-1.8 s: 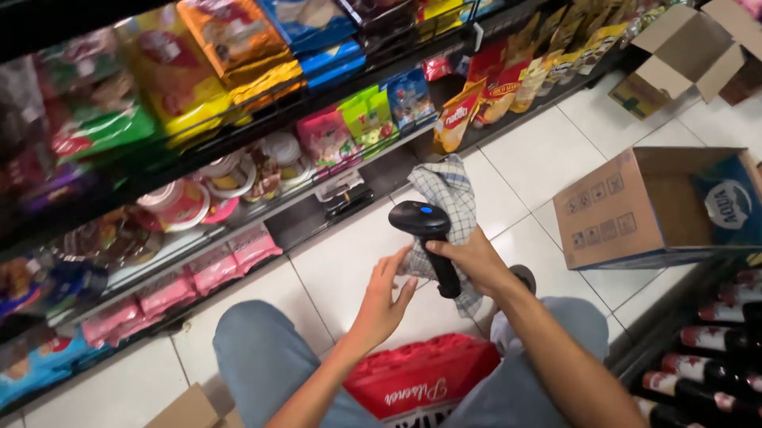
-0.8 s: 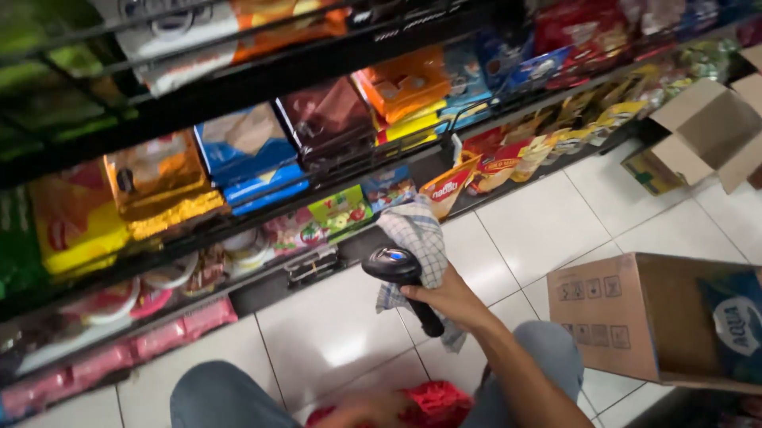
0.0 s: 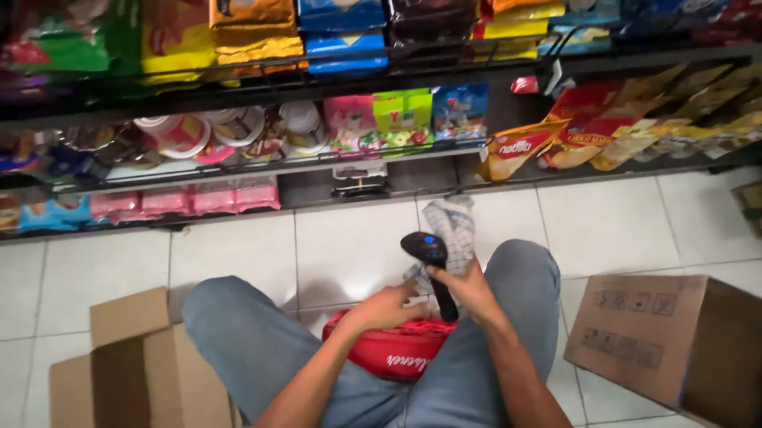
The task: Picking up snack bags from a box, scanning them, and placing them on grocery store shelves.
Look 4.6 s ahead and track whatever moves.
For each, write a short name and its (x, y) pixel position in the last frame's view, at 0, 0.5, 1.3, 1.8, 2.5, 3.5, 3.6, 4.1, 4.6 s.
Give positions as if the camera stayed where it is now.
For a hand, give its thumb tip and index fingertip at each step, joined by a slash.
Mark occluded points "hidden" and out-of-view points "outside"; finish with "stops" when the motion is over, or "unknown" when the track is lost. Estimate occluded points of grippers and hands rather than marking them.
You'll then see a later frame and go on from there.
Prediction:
black barcode scanner: (433, 264) (398, 260) (306, 118) (282, 124) (263, 137) stops
checkered cloth: (452, 235) (430, 251) (468, 247) (463, 245) (466, 242) (471, 242) (466, 239) (352, 242) (359, 248)
Black Forest snack bag: (360, 176) (360, 176) (360, 176) (360, 176) (360, 176) (362, 187) (361, 198) (370, 228) (363, 239)
left hand: (430, 312)/(417, 287) (416, 278)/(397, 261) (328, 139)/(314, 104) (287, 140)/(279, 111) (322, 165)/(314, 139) (341, 202)/(336, 207) (340, 214)/(335, 220) (334, 269)/(337, 257) (346, 285)/(346, 278)
right hand: (430, 270)/(440, 244) (419, 266)/(423, 256) (473, 241)/(466, 236) (463, 243)/(462, 233) (465, 242)/(465, 234) (480, 237)/(492, 232) (479, 229)/(492, 222) (366, 261)/(370, 226) (359, 273)/(376, 226)

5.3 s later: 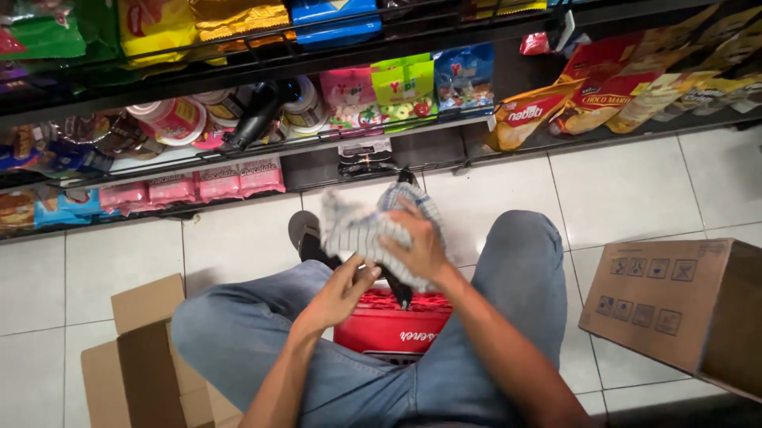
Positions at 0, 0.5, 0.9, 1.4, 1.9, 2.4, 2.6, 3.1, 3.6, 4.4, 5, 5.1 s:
checkered cloth: (375, 232) (374, 230) (416, 180) (412, 188) (447, 193) (422, 192) (402, 203) (411, 186) (355, 235) (385, 192) (435, 181) (437, 184)
Black Forest snack bag: (393, 244) (396, 243) (397, 248) (390, 240) (392, 216) (375, 230) (376, 234) (400, 254) (364, 253) (377, 254) (387, 253) (386, 254)
left hand: (372, 278)/(363, 281) (374, 267)/(369, 266) (366, 259)/(362, 265) (363, 253)/(357, 262) (343, 242)/(338, 241) (397, 263)/(339, 221) (361, 237)/(358, 220) (385, 263)/(404, 269) (333, 256)/(366, 245) (348, 253)/(376, 258) (345, 253)/(374, 245) (348, 246)/(368, 236)
right hand: (379, 243)/(379, 218) (383, 241)/(385, 218) (424, 196)/(437, 177) (415, 208)/(437, 191) (432, 203)/(461, 189) (415, 215)/(450, 197) (405, 228)/(421, 203) (413, 214)/(433, 197) (362, 260)/(373, 215) (391, 220)/(406, 188) (424, 215)/(432, 193) (426, 216)/(439, 195)

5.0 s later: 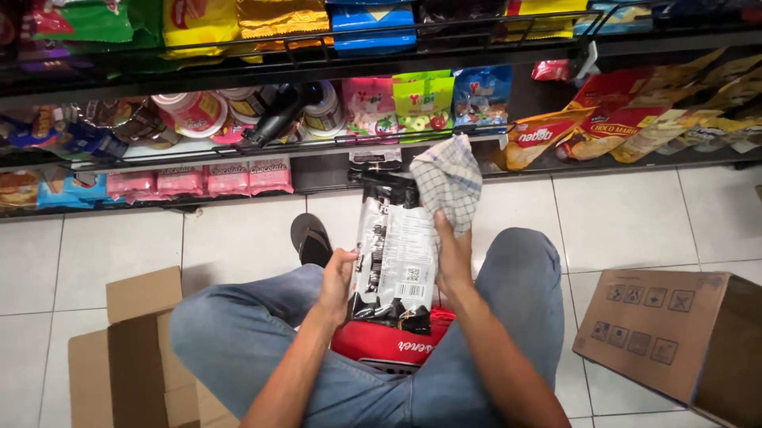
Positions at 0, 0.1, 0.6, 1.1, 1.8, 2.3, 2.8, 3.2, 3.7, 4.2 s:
checkered cloth: (448, 182) (450, 185) (360, 241) (401, 183) (553, 211) (595, 211) (596, 210) (594, 211) (589, 216) (588, 211)
Black Forest snack bag: (395, 252) (395, 256) (366, 264) (407, 269) (564, 244) (510, 149) (499, 133) (549, 129) (537, 134) (533, 139)
left hand: (352, 251)/(380, 243) (355, 243)/(375, 234) (351, 251)/(355, 241) (358, 236)/(398, 238) (461, 235)/(463, 231) (445, 162)/(445, 164) (438, 160)/(436, 160) (448, 169)/(443, 154) (452, 184)/(455, 155) (435, 169)/(430, 150)
right hand: (436, 216)/(443, 194) (437, 217)/(450, 196) (376, 271)/(382, 235) (412, 213)/(424, 192) (575, 210)/(591, 197) (628, 210)/(610, 196) (626, 209)/(609, 198) (624, 206)/(606, 198) (619, 213)/(602, 203) (616, 207)/(602, 196)

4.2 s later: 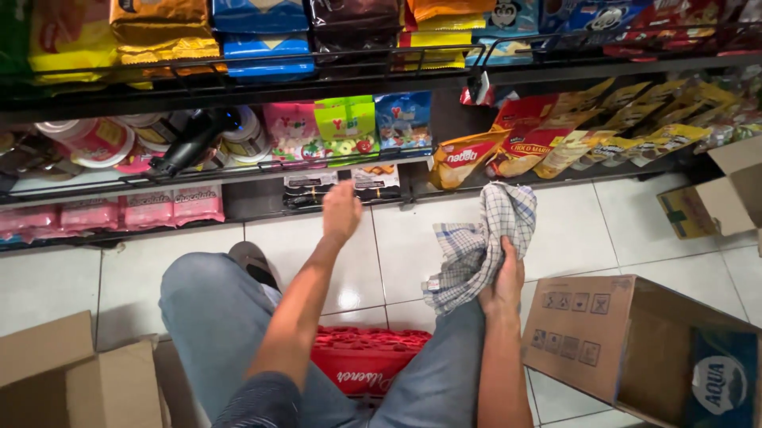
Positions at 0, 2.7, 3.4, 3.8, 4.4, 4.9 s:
checkered cloth: (485, 241) (436, 206) (372, 230) (357, 260) (337, 289) (344, 288)
Black Forest snack bag: (308, 190) (400, 214) (352, 249) (360, 264) (340, 262) (366, 249)
right hand: (506, 238)/(497, 227) (432, 223)/(431, 208) (376, 278)/(389, 229) (333, 306)/(325, 264) (329, 342)/(316, 302) (346, 331)/(335, 275)

